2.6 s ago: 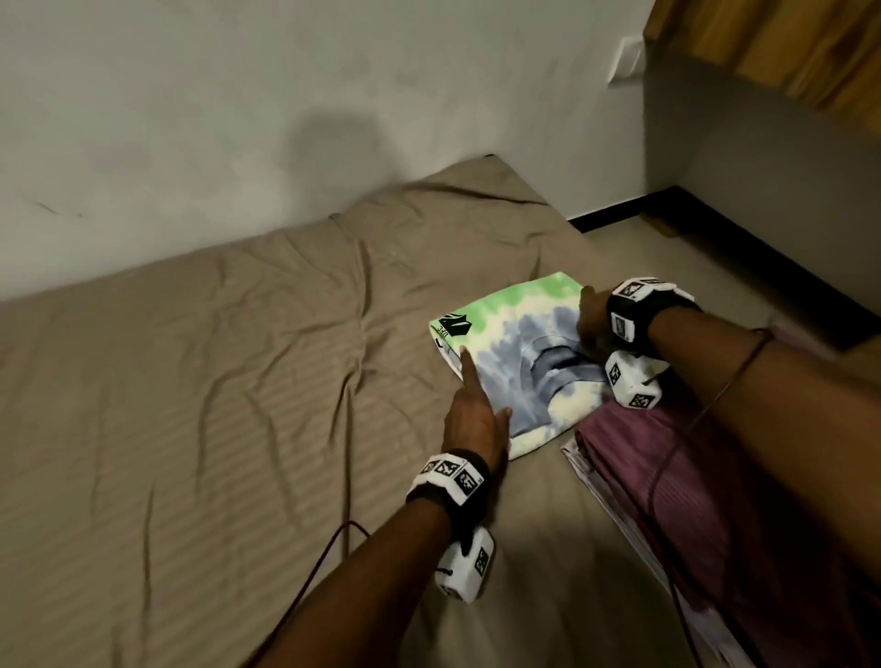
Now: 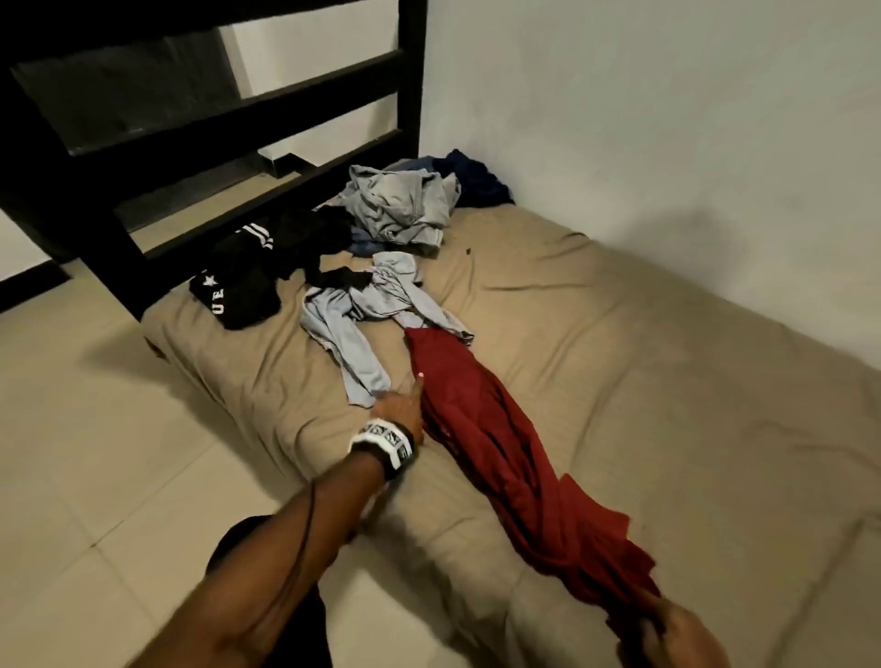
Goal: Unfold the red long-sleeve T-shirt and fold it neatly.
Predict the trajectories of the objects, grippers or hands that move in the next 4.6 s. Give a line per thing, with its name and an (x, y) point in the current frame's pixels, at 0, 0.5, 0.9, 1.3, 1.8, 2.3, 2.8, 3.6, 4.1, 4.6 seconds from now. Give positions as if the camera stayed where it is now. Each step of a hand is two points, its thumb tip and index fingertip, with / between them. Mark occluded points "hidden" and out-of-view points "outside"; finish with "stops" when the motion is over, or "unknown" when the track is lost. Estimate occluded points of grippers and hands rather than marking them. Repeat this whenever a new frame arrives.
red long-sleeve T-shirt: (520, 475) (526, 473) (532, 471) (538, 468) outside (637, 572) (654, 572) (695, 533) (857, 540) (661, 592)
light blue garment: (369, 310) (345, 278) (326, 254) (327, 298) stops

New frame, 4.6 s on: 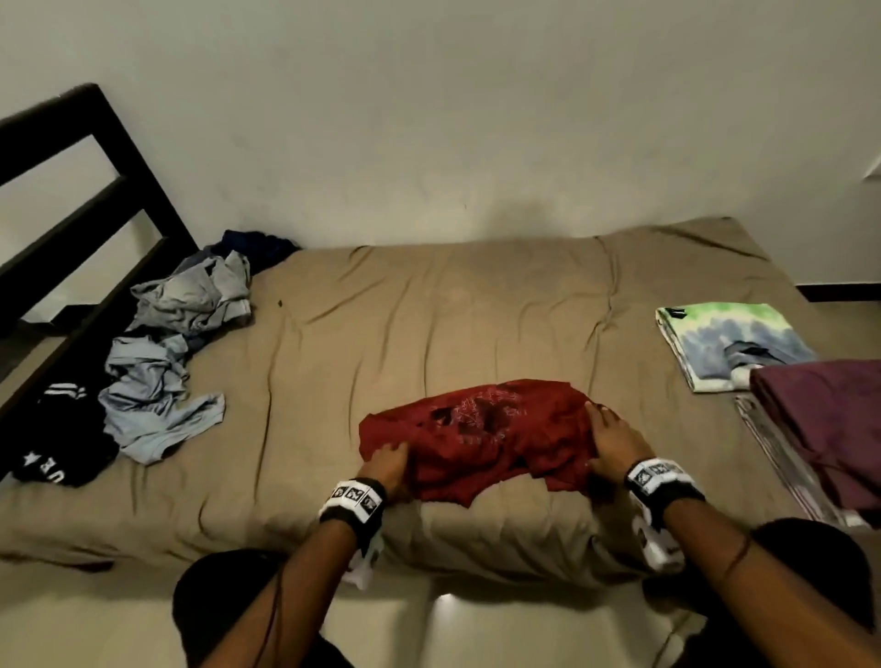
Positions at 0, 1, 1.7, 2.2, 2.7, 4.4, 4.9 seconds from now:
red long-sleeve T-shirt: (485, 438) (484, 400) (480, 310) (486, 322) (459, 343) (465, 380) (464, 376)
light blue garment: (154, 399) (154, 399) (154, 399) (154, 399) (154, 399) (154, 399) (163, 380)
left hand: (414, 499)/(409, 447) (407, 373)/(379, 380) (224, 84)/(219, 70) (165, 174)/(124, 253) (312, 203)/(294, 219) (242, 430)/(249, 438) unknown
right hand: (586, 461)/(593, 400) (574, 344)/(575, 344) (659, 117)/(716, 154) (854, 108)/(851, 85) (596, 175)/(585, 174) (488, 460)/(496, 395) unknown

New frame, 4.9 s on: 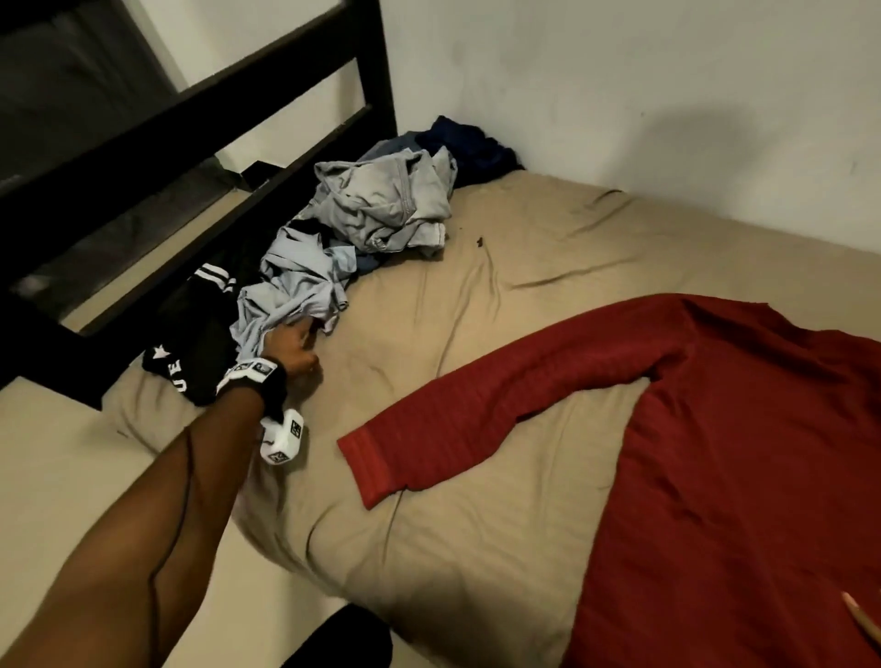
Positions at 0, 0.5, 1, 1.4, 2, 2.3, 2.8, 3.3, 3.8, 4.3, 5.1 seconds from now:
red long-sleeve T-shirt: (809, 533) (807, 522) (805, 512) (799, 551) (816, 595) (840, 612) (806, 579) (820, 599) (819, 608) (749, 484) (737, 415)
light blue garment: (301, 324) (300, 301) stops

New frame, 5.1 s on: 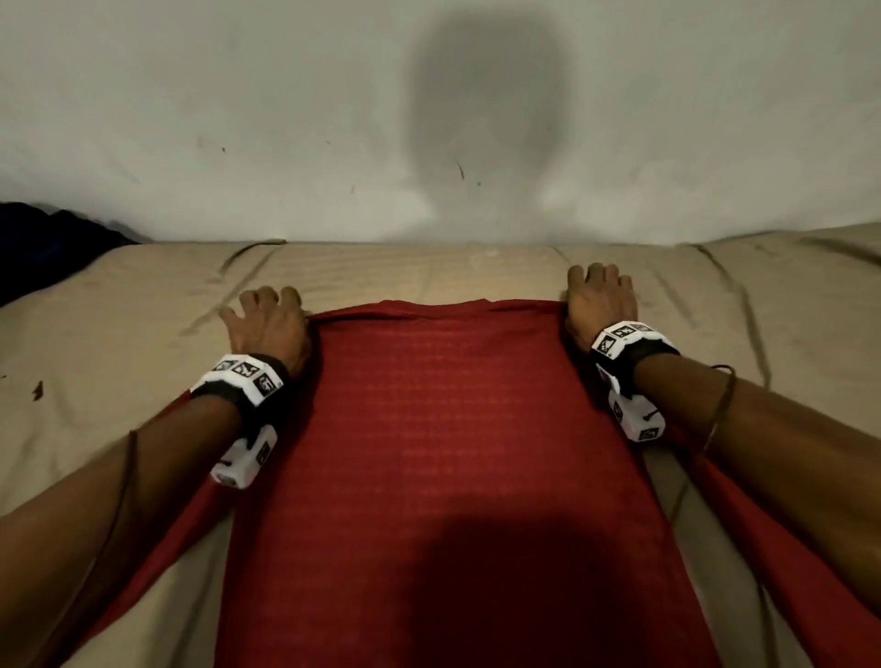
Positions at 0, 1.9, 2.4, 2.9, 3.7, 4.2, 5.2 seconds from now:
red long-sleeve T-shirt: (447, 489) outside (363, 597) outside outside outside outside
left hand: (304, 326)/(287, 309) outside unknown
right hand: (577, 310)/(582, 288) outside outside unknown

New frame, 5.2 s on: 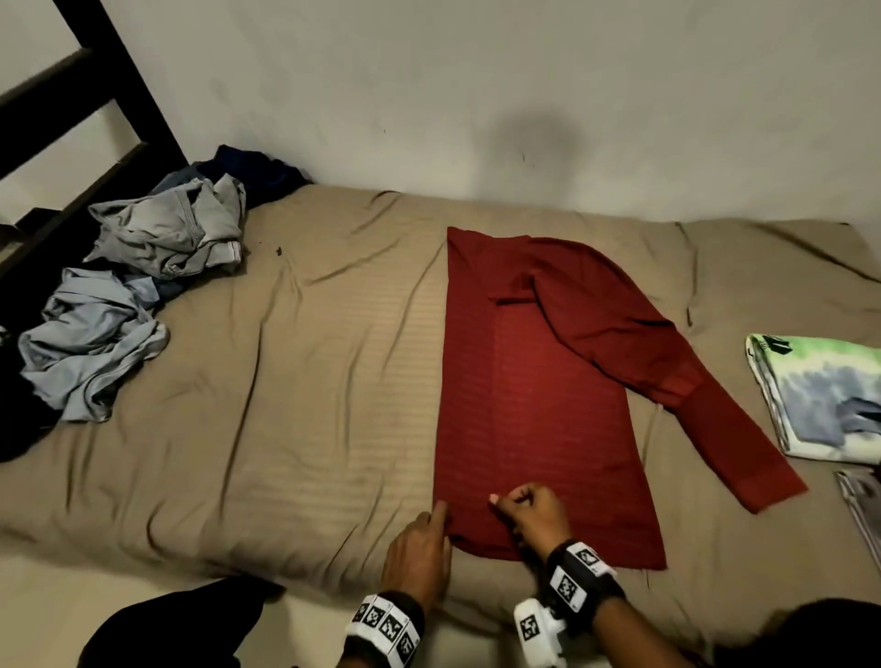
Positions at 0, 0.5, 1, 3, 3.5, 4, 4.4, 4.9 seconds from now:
left hand: (445, 536)/(445, 495) (438, 540)/(435, 533) unknown
right hand: (489, 501)/(509, 512) (487, 537)/(509, 530) unknown

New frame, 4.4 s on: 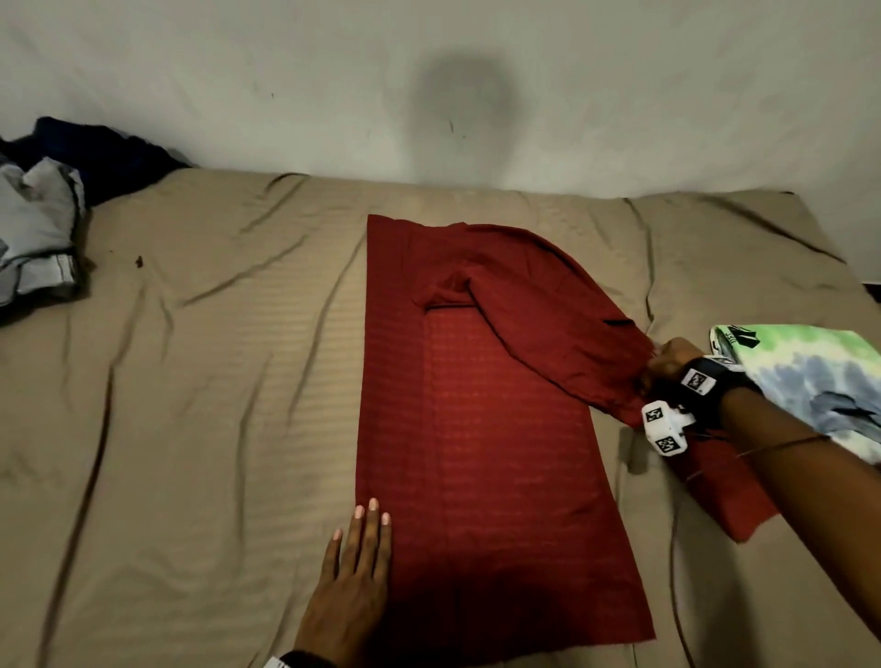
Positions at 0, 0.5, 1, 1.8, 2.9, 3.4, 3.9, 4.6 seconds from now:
red long-sleeve T-shirt: (482, 420) (480, 423) (457, 463) (478, 430) (466, 416) hidden hidden (475, 424)
left hand: (368, 566)/(376, 514) (389, 634)/(376, 523) (396, 499)/(406, 515) (388, 571)/(404, 574) (417, 633)/(386, 541) unknown
right hand: (650, 379)/(651, 378) (681, 264)/(671, 268) (535, 371)/(528, 369) (451, 614)/(440, 566) (442, 528)/(425, 480) unknown

